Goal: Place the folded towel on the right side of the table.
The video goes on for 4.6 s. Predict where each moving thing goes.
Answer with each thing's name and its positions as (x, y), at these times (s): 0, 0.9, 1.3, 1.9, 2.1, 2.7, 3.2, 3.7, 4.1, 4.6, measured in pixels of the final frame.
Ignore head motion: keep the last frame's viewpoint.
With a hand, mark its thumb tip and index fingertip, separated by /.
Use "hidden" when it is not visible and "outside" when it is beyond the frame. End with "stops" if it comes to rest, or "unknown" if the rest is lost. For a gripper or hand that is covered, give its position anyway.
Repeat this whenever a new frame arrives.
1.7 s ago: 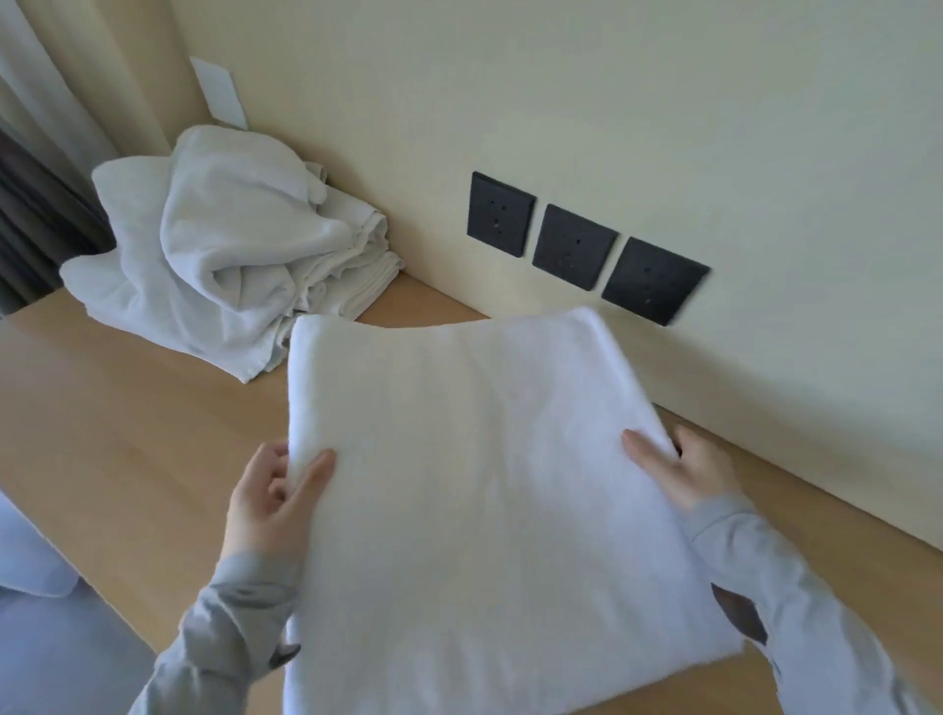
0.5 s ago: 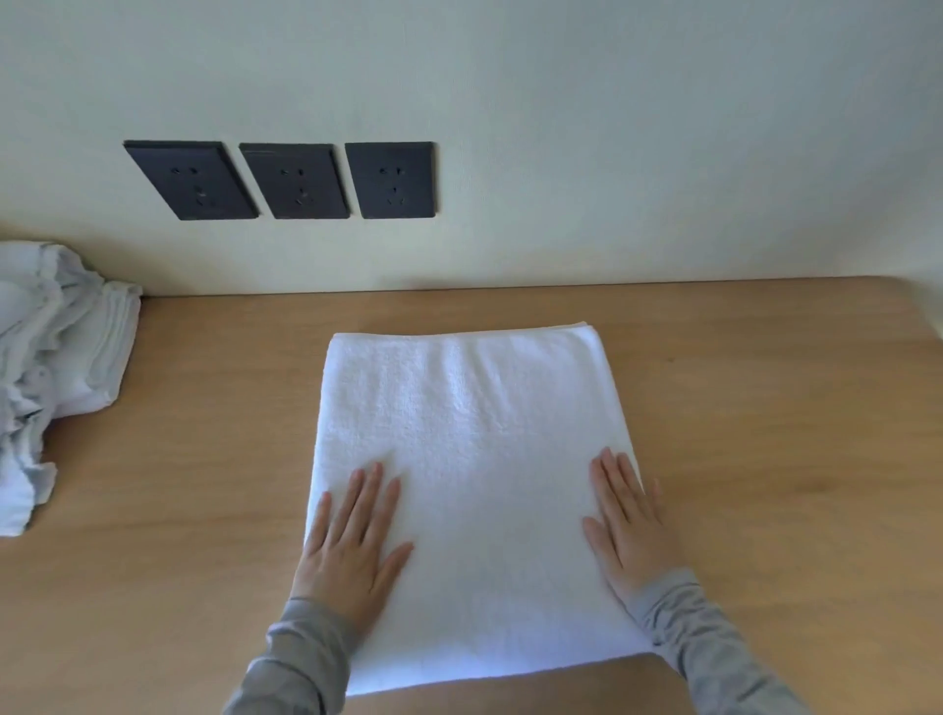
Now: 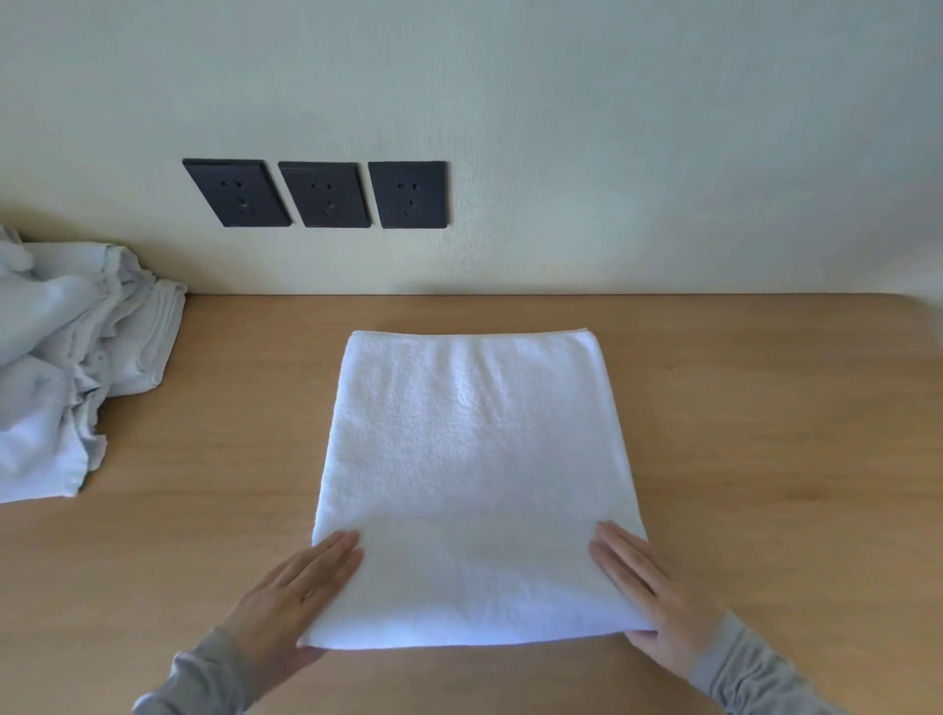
folded white towel: (477, 486) (479, 387) stops
left hand: (313, 690)/(368, 554) (333, 311)/(342, 354) (343, 321)/(341, 349) (488, 331)/(479, 299) (482, 333)/(477, 295) (440, 351)/(404, 308) (410, 368)/(385, 332) (354, 378)/(312, 382) (343, 394)/(341, 433) (486, 363)/(479, 318)
right hand: (633, 642)/(592, 546) (603, 313)/(610, 317) (584, 321)/(595, 333) (503, 321)/(506, 310) (493, 323)/(504, 322) (507, 348)/(525, 311) (540, 365)/(558, 335) (574, 378)/(626, 359) (605, 397)/(612, 418) (504, 355)/(503, 317)

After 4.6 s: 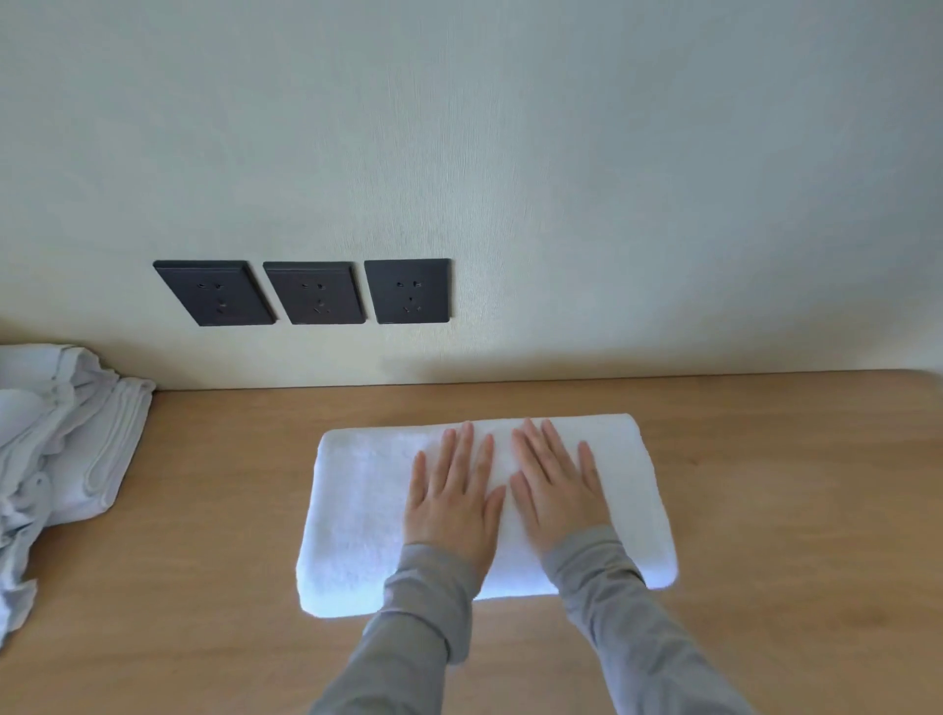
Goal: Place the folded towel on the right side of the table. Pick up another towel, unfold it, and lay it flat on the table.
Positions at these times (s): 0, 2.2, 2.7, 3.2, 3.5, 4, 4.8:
folded white towel: (486, 513) hidden hidden (869, 409) (846, 407) (858, 386) (858, 386)

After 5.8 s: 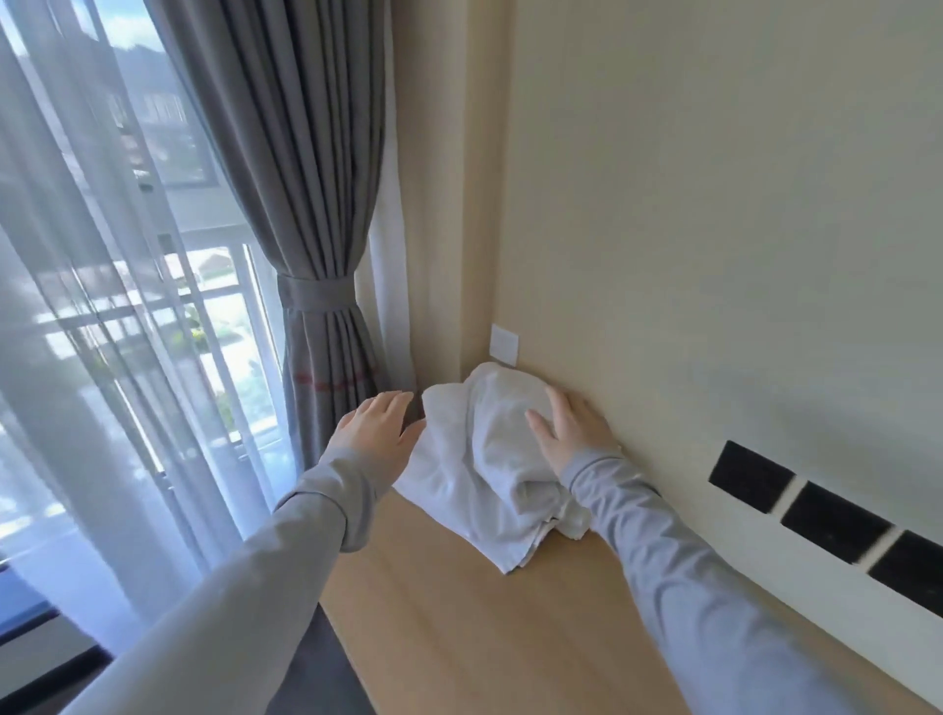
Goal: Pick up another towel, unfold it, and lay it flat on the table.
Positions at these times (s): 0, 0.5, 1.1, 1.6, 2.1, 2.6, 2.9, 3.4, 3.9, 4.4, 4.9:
white towel with hotel logo: (494, 450) (494, 450) (492, 449) (486, 432) (503, 387) (634, 462) (802, 699) outside outside outside outside
left hand: (421, 415)/(407, 385) (413, 407)/(414, 396) (462, 388)/(455, 390) (468, 386)/(455, 388) (480, 323)/(469, 322) (628, 346)/(608, 342) (824, 532)/(813, 524) (795, 688)/(753, 611) (727, 678)/(669, 633) (728, 678)/(703, 677) (692, 635)/(644, 624)
right hand: (530, 408)/(548, 382) (531, 433)/(542, 430) (485, 446)/(515, 486) (518, 428)/(521, 421) (618, 350)/(603, 359) (905, 452)/(889, 456) outside outside outside outside outside

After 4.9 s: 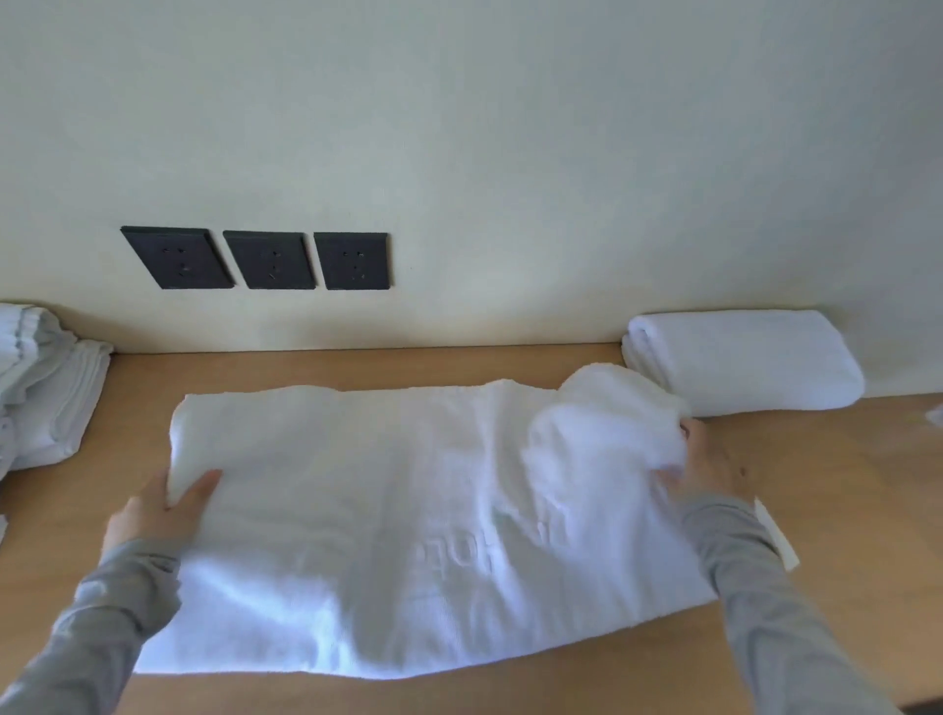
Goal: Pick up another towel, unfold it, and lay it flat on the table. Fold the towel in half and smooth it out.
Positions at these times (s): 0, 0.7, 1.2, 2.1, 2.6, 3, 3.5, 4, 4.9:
white towel with hotel logo: (442, 523) (479, 516) (479, 516) (429, 485) (431, 481) (430, 479) (431, 482) (389, 527) (380, 518)
left hand: (218, 470)/(184, 493) (227, 554)/(169, 560) (224, 477)/(178, 467) (206, 442)/(207, 446) (190, 451)/(204, 448) (206, 451)/(199, 449) (189, 495)/(180, 484) (126, 682)/(89, 696) (127, 686)/outside
right hand: (653, 468)/(684, 422) (572, 514)/(587, 487) (288, 463)/(285, 427) (194, 434)/(204, 420) (205, 419)/(204, 415) (210, 408)/(208, 408) (209, 416)/(225, 408) (210, 406)/(224, 397) (201, 387)/(222, 380)

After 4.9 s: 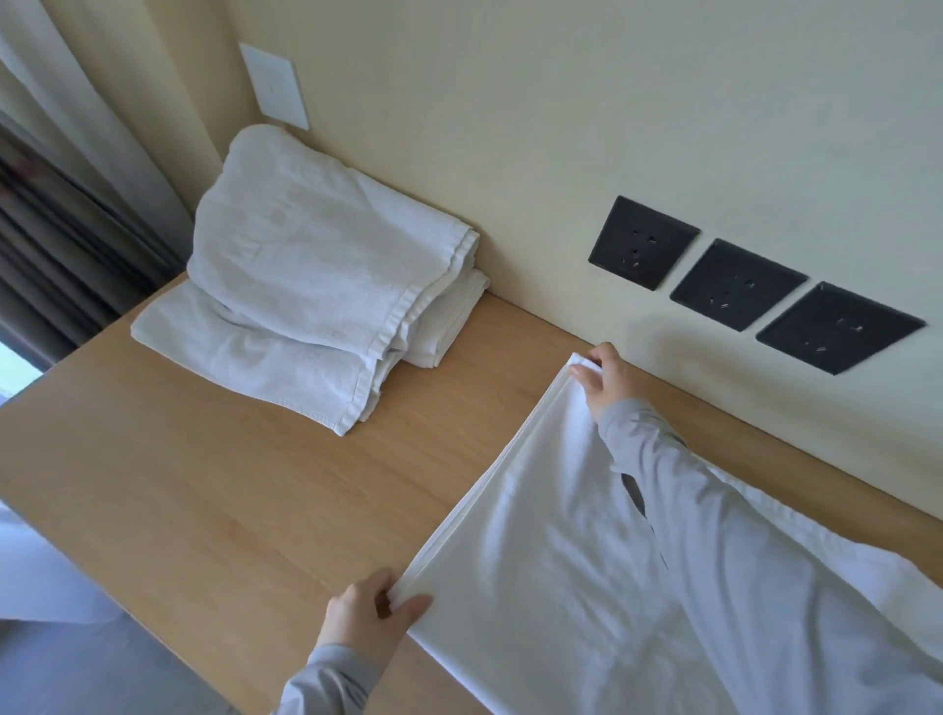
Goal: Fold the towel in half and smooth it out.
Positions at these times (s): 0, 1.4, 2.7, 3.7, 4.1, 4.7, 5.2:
white towel with hotel logo: (641, 582) hidden hidden outside (932, 711) (570, 582) (640, 640)

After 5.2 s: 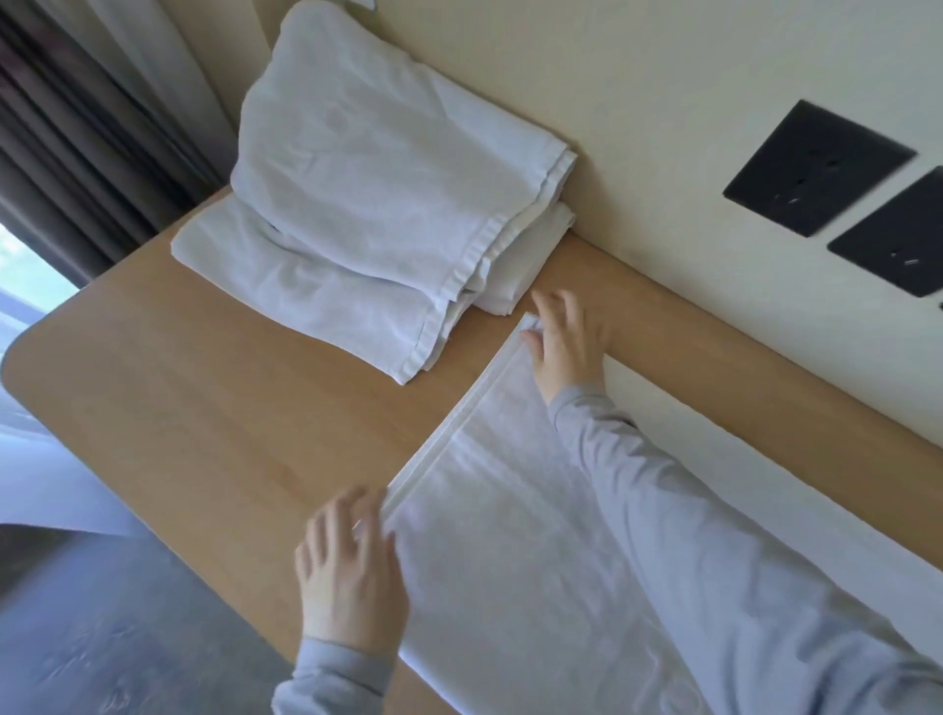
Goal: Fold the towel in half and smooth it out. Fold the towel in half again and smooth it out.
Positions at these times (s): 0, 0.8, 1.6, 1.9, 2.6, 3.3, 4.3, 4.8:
left hand: (394, 536)/(382, 500) (461, 532)/(431, 471) (493, 536)/(450, 471) (587, 585)/(545, 520) (586, 590)/(551, 514) (592, 592)/(555, 516) outside/(867, 676) outside/(869, 674)
right hand: (533, 330)/(536, 304) (530, 390)/(540, 340) (682, 497)/(703, 444) (641, 664)/(629, 589) (735, 649)/(764, 576) outside outside outside

